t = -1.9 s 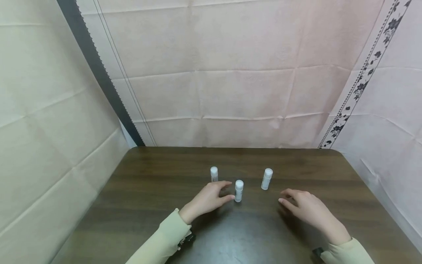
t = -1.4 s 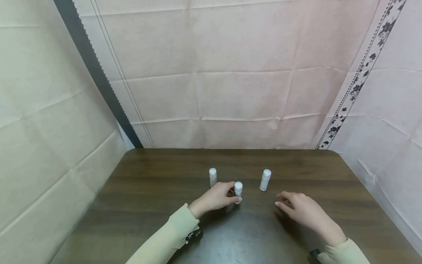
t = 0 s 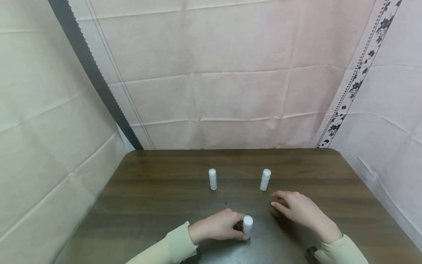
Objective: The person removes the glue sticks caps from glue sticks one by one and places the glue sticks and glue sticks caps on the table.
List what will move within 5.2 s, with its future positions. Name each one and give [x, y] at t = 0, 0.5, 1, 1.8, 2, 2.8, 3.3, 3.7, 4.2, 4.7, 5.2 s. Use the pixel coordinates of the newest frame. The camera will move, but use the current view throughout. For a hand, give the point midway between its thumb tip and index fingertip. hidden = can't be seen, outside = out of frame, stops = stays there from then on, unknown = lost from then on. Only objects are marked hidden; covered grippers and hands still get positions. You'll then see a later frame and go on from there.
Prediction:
white glue stick: [247, 228] [237, 202] [225, 177] [229, 187] [228, 188] [226, 193] [227, 197] [226, 201] [226, 203] [229, 201] [229, 209]
translucent glue stick cap: [248, 220] [236, 188] [223, 164] [230, 173] [230, 174] hidden hidden hidden hidden hidden hidden
left hand: [246, 235] [237, 209] [228, 183] [230, 195] [230, 195] [230, 192] [230, 200] [230, 200] [228, 206] [229, 210] [226, 218]
right hand: [270, 201] [275, 197] [277, 194] [250, 142] [241, 144] [235, 176] [235, 179] [231, 182] [232, 185] [236, 182] [241, 160]

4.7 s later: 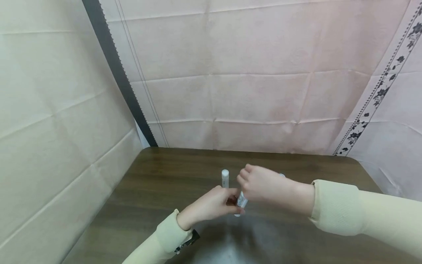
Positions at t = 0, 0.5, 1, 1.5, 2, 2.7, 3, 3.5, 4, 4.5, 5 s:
white glue stick: [242, 202] [241, 209] [234, 205] [221, 200] [202, 192] [190, 188] [189, 191] [188, 194] stops
translucent glue stick cap: hidden hidden hidden [282, 161] [309, 154] [319, 157] [316, 164] [310, 185] [312, 203] [320, 218] [321, 221]
left hand: [242, 210] [238, 218] [232, 214] [222, 207] [204, 198] [192, 194] [191, 196] [190, 200] stops
right hand: [250, 184] [256, 162] [262, 165] [275, 163] [303, 156] [313, 159] [310, 166] [304, 187] [306, 204] [313, 219] [315, 223]

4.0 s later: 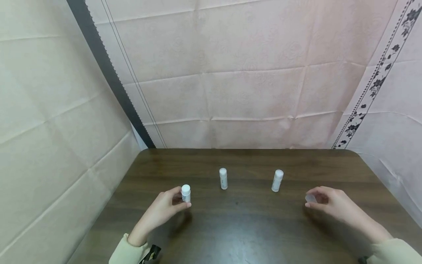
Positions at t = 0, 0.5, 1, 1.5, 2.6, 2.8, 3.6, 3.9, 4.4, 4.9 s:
white glue stick: [186, 194] [186, 196] [185, 197] [184, 197] [169, 206] [168, 206] [166, 207] stops
translucent glue stick cap: [311, 199] [319, 213] [320, 216] stops
left hand: [189, 201] [188, 201] [188, 203] [187, 203] [171, 210] [171, 210] [170, 213] [170, 212] [164, 195] [175, 181]
right hand: [304, 199] [312, 215] [314, 218] [315, 218] [315, 218] [315, 218] [316, 219] [316, 219] [316, 208] [323, 192]

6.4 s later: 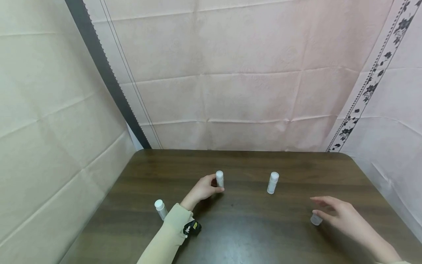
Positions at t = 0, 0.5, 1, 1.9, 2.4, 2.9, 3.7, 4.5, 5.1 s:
white glue stick: [220, 182] [220, 182] [219, 164] [223, 187] [225, 196] [234, 198] [240, 199] [240, 206] [240, 207]
translucent glue stick cap: [220, 174] [220, 174] [219, 154] [224, 176] [227, 185] [236, 187] [243, 188] hidden hidden
left hand: [222, 185] [222, 186] [221, 169] [224, 194] [226, 205] [234, 207] [241, 208] stops
right hand: [310, 206] [309, 208] [310, 208] [310, 207] [320, 190] [289, 175] [255, 181] [247, 191] [244, 191]

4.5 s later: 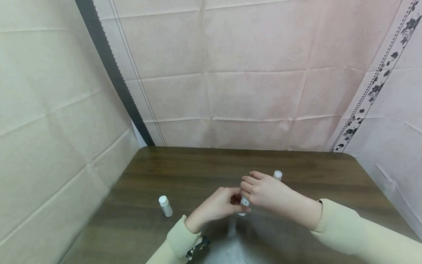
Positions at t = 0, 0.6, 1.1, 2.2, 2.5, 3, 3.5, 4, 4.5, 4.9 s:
translucent glue stick cap: [319, 219] [319, 219] [319, 219] [319, 219] [319, 219] [271, 155] [319, 218] stops
white glue stick: [244, 203] [243, 204] [243, 204] [248, 205] [248, 205] [238, 199] [230, 197] stops
translucent glue stick cap: hidden hidden hidden hidden hidden [270, 156] [316, 149] [329, 158] [331, 179] [330, 195]
left hand: [246, 208] [245, 209] [244, 209] [248, 213] [248, 214] [237, 209] [231, 205] stops
right hand: [251, 189] [247, 189] [248, 190] [247, 163] [245, 163] [266, 157] [308, 152] [322, 160] [326, 179] [325, 195]

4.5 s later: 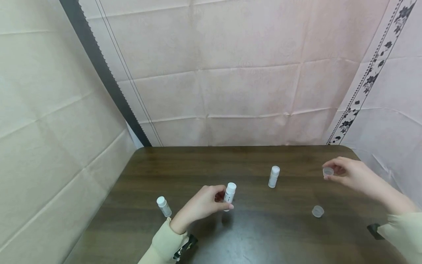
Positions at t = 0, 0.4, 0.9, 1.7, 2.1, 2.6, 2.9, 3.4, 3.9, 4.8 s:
white glue stick: [229, 196] [229, 196] [230, 197] [230, 196] [221, 182] [207, 171] [181, 167] [159, 168] [158, 179] [160, 192]
translucent glue stick cap: [328, 172] [328, 189] [328, 202] stops
left hand: [230, 204] [230, 204] [230, 205] [230, 203] [223, 190] [209, 178] [184, 172] [162, 172] [161, 182] [162, 197]
right hand: [323, 173] [322, 189] [324, 203] [325, 204] [323, 206] stops

